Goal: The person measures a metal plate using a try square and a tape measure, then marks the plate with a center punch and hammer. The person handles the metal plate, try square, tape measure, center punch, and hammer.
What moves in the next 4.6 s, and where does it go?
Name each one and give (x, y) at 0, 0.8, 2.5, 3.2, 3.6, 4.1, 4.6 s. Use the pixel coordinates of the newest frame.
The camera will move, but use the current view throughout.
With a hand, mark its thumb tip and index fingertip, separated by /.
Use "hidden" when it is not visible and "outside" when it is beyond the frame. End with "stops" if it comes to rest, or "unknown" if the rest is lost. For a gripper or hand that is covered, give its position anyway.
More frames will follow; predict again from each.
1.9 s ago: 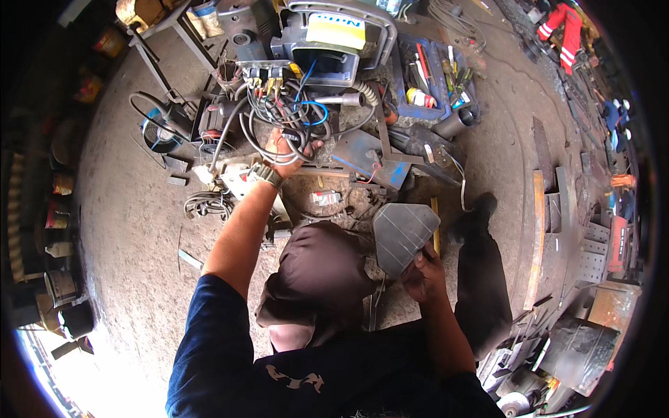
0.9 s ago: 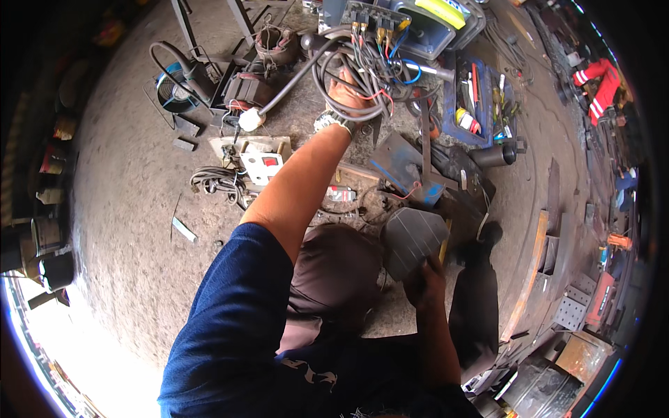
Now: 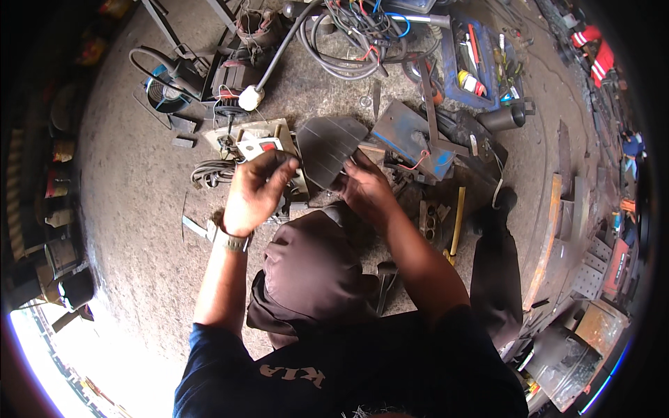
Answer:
grey scribed metal plate: (328, 147) (330, 117) stops
left hand: (295, 167)/(295, 162) (274, 182)/(280, 173) (608, 248)/(630, 180) (441, 21)/(434, 17) (441, 20)/(436, 17) (432, 11)/(429, 10) (440, 18)/(433, 13)
right hand: (347, 160)/(339, 142) (362, 191)/(361, 180) unknown

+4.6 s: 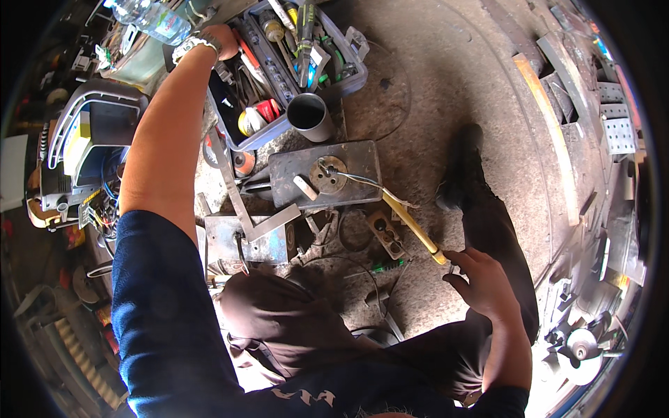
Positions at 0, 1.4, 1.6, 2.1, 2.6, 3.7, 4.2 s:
steel center punch: hidden (158, 408) (180, 394) (107, 330) (109, 313) (99, 318) (130, 311)
metal hammer: (386, 311) (386, 311) (386, 311) (386, 311) (384, 309) (380, 305) (439, 354)
left hand: (227, 46)/(223, 45) (143, 394)/(157, 388) (157, 384)/(169, 382) (104, 334)/(107, 320) (105, 328)/(97, 312) (98, 330)/(98, 313) (126, 314)/(124, 301)
right hand: (448, 279)/(450, 257) outside (223, 413)/(215, 403) (397, 310)/(403, 301) (380, 296)/(396, 293) (386, 278)/(389, 281) (442, 308)/(450, 300)

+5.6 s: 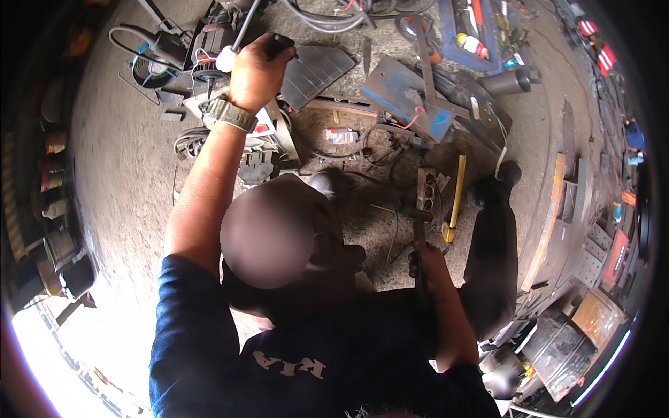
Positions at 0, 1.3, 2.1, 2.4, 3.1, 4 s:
steel center punch: (280, 42) (321, 58) (322, 58) (322, 59) (321, 59) (332, 71)
metal hammer: (419, 238) (407, 224) (404, 221) (404, 222) (403, 222) (364, 45)
left hand: (293, 50)/(289, 47) (326, 63)/(320, 57) (324, 61)/(322, 54) (324, 62)/(323, 55) (324, 65)/(321, 57) (330, 80)/(331, 72)
right hand: (417, 242)/(414, 246) (407, 243)/(406, 246) (403, 244)/(404, 247) (402, 245)/(403, 247) (402, 245)/(401, 246) (385, 112)/(402, 61)

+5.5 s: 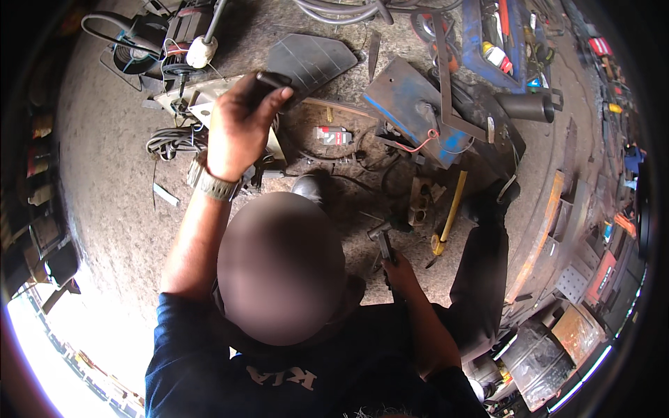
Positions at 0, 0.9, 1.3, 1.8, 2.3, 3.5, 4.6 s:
steel center punch: (273, 80) (308, 66) (302, 60) (302, 61) (303, 62) (303, 62) (305, 71)
metal hammer: (385, 246) (385, 251) (383, 247) (384, 247) (385, 247) (384, 246) (360, 121)
left hand: (289, 93)/(287, 88) (310, 66)/(303, 62) (304, 65)/(297, 58) (303, 66)/(302, 55) (304, 66)/(306, 56) (301, 68)/(302, 53) (302, 86)/(303, 73)
right hand: (383, 261)/(386, 251) (383, 266)/(385, 260) (382, 261)/(384, 257) (382, 261)/(385, 257) (382, 262)/(386, 259) (382, 260)/(385, 258) (378, 174)/(392, 127)

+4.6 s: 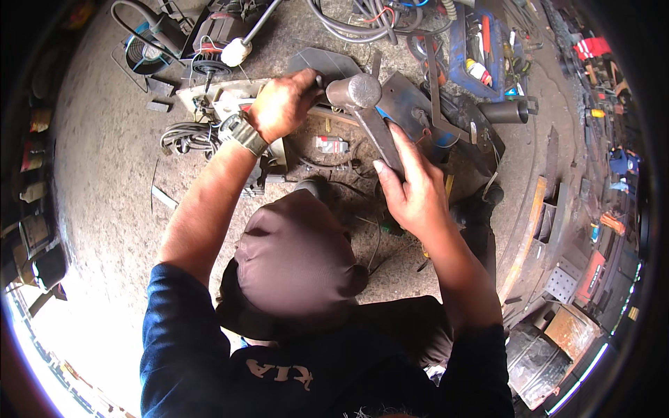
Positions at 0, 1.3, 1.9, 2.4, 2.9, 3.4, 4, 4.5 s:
metal hammer: (370, 120) (376, 244) stops
left hand: (316, 93)/(317, 82) (313, 77)/(309, 74) (314, 78)/(311, 73) (315, 78)/(313, 74) (311, 79)/(312, 74) stops
right hand: (383, 164)/(396, 125) (373, 256)/(373, 250) stops

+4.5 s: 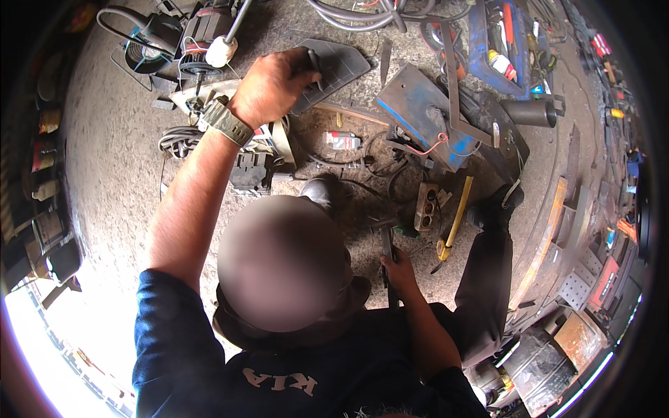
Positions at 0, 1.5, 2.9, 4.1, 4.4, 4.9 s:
steel center punch: (316, 69) (314, 87) hidden (321, 68) (319, 68) (323, 73)
metal hammer: (387, 242) (421, 161) (392, 253) (386, 259) stops
left hand: (310, 76)/(311, 66) (316, 92)/(314, 80) (287, 231)/(286, 224) (323, 66)/(321, 56) (319, 69)/(320, 55) (319, 78)/(325, 66)
right hand: (383, 257)/(385, 250) (417, 212)/(439, 169) (387, 266)/(395, 248) (383, 273)/(387, 265) stops

